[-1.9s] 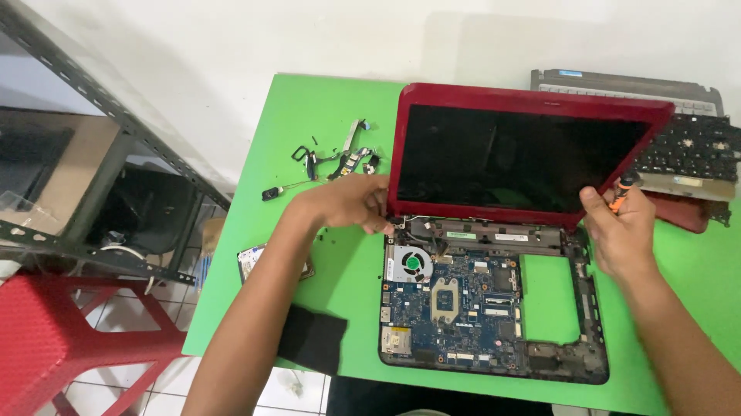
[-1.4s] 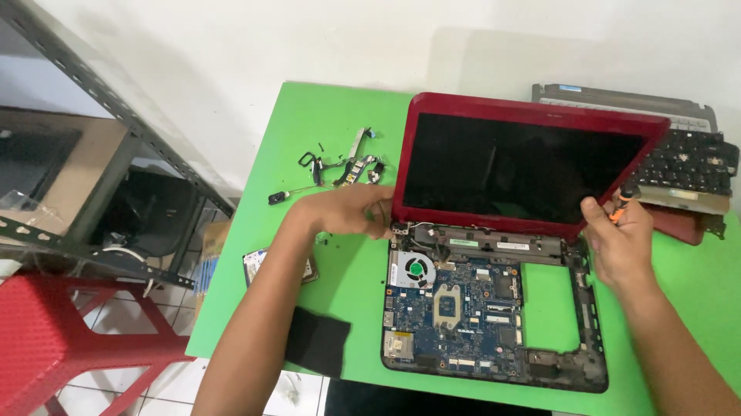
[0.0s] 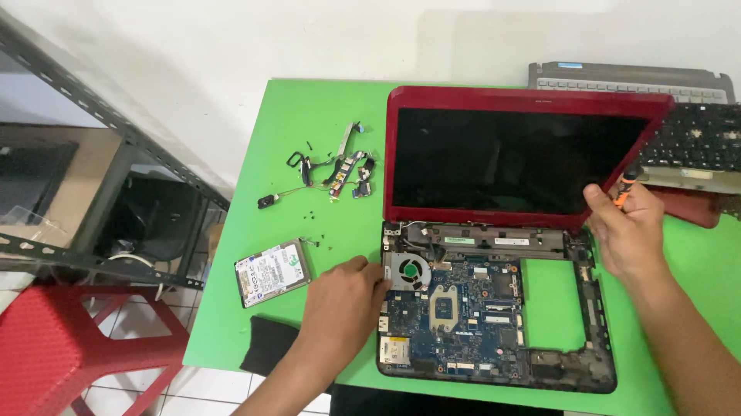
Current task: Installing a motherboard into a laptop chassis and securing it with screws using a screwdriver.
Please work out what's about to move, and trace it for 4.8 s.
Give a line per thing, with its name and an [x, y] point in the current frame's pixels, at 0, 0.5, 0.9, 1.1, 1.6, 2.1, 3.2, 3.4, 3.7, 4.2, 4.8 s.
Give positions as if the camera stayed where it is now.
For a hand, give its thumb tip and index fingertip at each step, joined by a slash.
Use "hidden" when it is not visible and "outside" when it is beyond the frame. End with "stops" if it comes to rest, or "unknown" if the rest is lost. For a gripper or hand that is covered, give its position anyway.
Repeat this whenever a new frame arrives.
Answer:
red open laptop: [498, 231] [499, 230] [496, 230] [492, 229] [496, 226] [491, 226] [501, 210] [502, 208] [492, 210] stops
blue motherboard with fan: [452, 314] [454, 312] [454, 312] [455, 310] [454, 311] [454, 312] [470, 292] [468, 289] [465, 291] [460, 288] [456, 295]
orange and black screwdriver: [623, 195] [622, 194] [623, 193] [622, 193] [622, 193] [619, 192] [632, 176] stops
left hand: [386, 282]/[377, 287] [396, 260]/[359, 283] [396, 265]/[357, 279] [458, 354]/[449, 279] [454, 395]/[474, 286] [491, 360]/[527, 298] [544, 343]/[544, 311] [541, 375]/[537, 311] [539, 374]/[534, 311] [548, 364]/[527, 305] [537, 378]/[540, 314]
right hand: [590, 190]/[619, 211] [589, 188]/[616, 209] [589, 190]/[618, 212] [590, 189]/[613, 209] [589, 189]/[620, 211] [587, 189]/[608, 209] [597, 168]/[627, 190] stops

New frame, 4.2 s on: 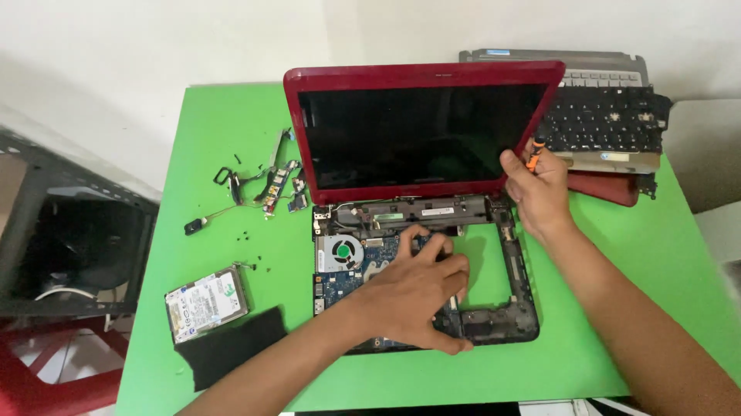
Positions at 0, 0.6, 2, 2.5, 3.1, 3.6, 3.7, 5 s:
left hand: [467, 351]/[452, 297] [462, 365]/[462, 303] [424, 348]/[420, 267] [336, 269]/[337, 248] [353, 276]/[337, 249] [336, 275]/[335, 242] [334, 276]/[331, 246] [325, 260]/[330, 245]

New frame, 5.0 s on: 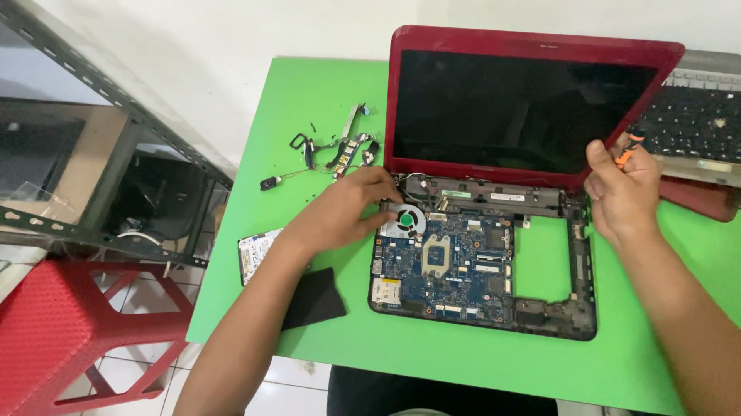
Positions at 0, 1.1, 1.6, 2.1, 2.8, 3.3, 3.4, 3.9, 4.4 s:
left hand: [395, 217]/[401, 204] [411, 212]/[412, 201] [442, 259]/[447, 239] [384, 170]/[388, 135] [389, 163]/[396, 135] [387, 168]/[384, 156] [387, 168]/[384, 155] [386, 170]/[394, 151] [378, 160]/[376, 152]

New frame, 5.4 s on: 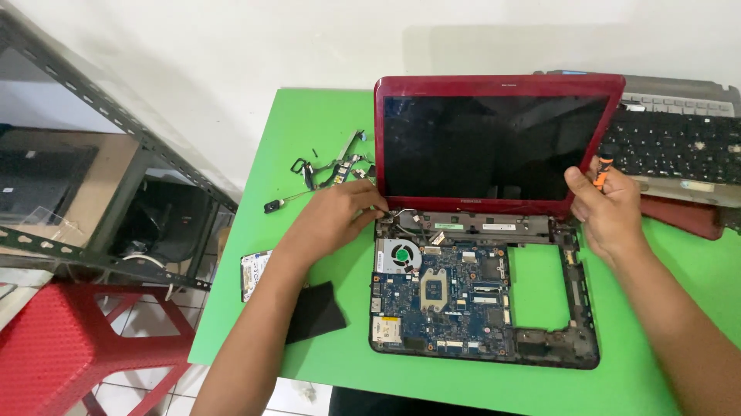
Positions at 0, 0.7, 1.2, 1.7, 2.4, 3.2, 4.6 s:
orange and black screwdriver: [602, 176] [600, 176] [603, 181] [606, 181] [445, 232] [394, 223] [477, 44]
left hand: [378, 210]/[384, 210] [382, 192]/[391, 164] [388, 193]/[397, 165] [386, 195]/[400, 162] [383, 192]/[389, 184] [386, 196]/[386, 189] [387, 195]/[359, 197]
right hand: [570, 172]/[595, 190] [568, 172]/[593, 187] [571, 175]/[602, 196] [579, 169]/[601, 195] [426, 236]/[414, 243] [382, 225]/[374, 223] [464, 33]/[442, 15]

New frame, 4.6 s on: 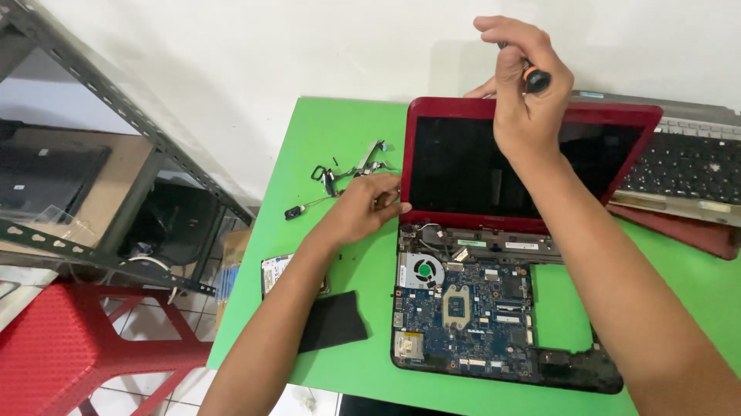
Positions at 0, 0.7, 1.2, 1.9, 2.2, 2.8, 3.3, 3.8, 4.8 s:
orange and black screwdriver: [521, 66] [514, 87] [511, 87] [510, 90] [512, 90] [510, 93] stops
tiny black screw: hidden [521, 25] [514, 27] [507, 29] hidden hidden hidden hidden [502, 31]
left hand: [409, 207]/[383, 208] [430, 48]/[436, 35] [521, 21]/[525, 39] [493, 20]/[505, 21] [492, 31]/[497, 16] [500, 35]/[506, 21] [497, 37]/[502, 28] [499, 30]/[504, 34] [492, 38]/[505, 26]
right hand: [510, 55]/[485, 36] [490, 91]/[472, 74] [481, 91]/[469, 84] [482, 102]/[470, 83] [484, 105]/[469, 87] [480, 101]/[467, 90] [477, 107]/[465, 91] [478, 109]/[464, 94] [474, 112]/[462, 99]

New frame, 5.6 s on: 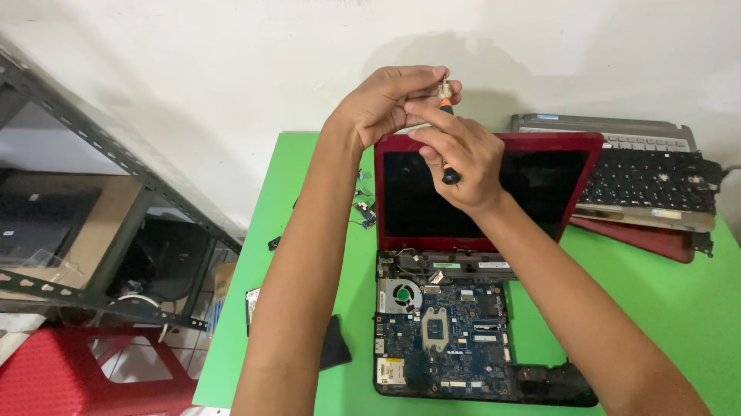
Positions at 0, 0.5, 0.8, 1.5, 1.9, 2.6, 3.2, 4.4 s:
red open laptop: [479, 258] [479, 258] [479, 258] [479, 258] [479, 258] [479, 258] [465, 252] [465, 252]
orange and black screwdriver: [448, 128] [447, 130] [446, 130] [445, 134] [447, 131] [446, 133] [469, 227] [430, 235]
tiny black screw: [442, 75] [442, 78] [441, 77] [442, 80] [442, 77] [436, 78] [407, 220] hidden
left hand: [444, 72]/[444, 87] [445, 69]/[467, 74] [426, 63]/[444, 74] [441, 76]/[440, 90] [437, 71]/[452, 87] [400, 184]/[395, 161] [389, 202]/[384, 162] [387, 199]/[381, 161]
right hand: [422, 145]/[415, 134] [421, 146]/[414, 133] [418, 147]/[414, 132] [418, 152]/[413, 139] [419, 149]/[414, 134] [421, 152]/[411, 135] [517, 215]/[468, 209] [439, 201]/[415, 224]

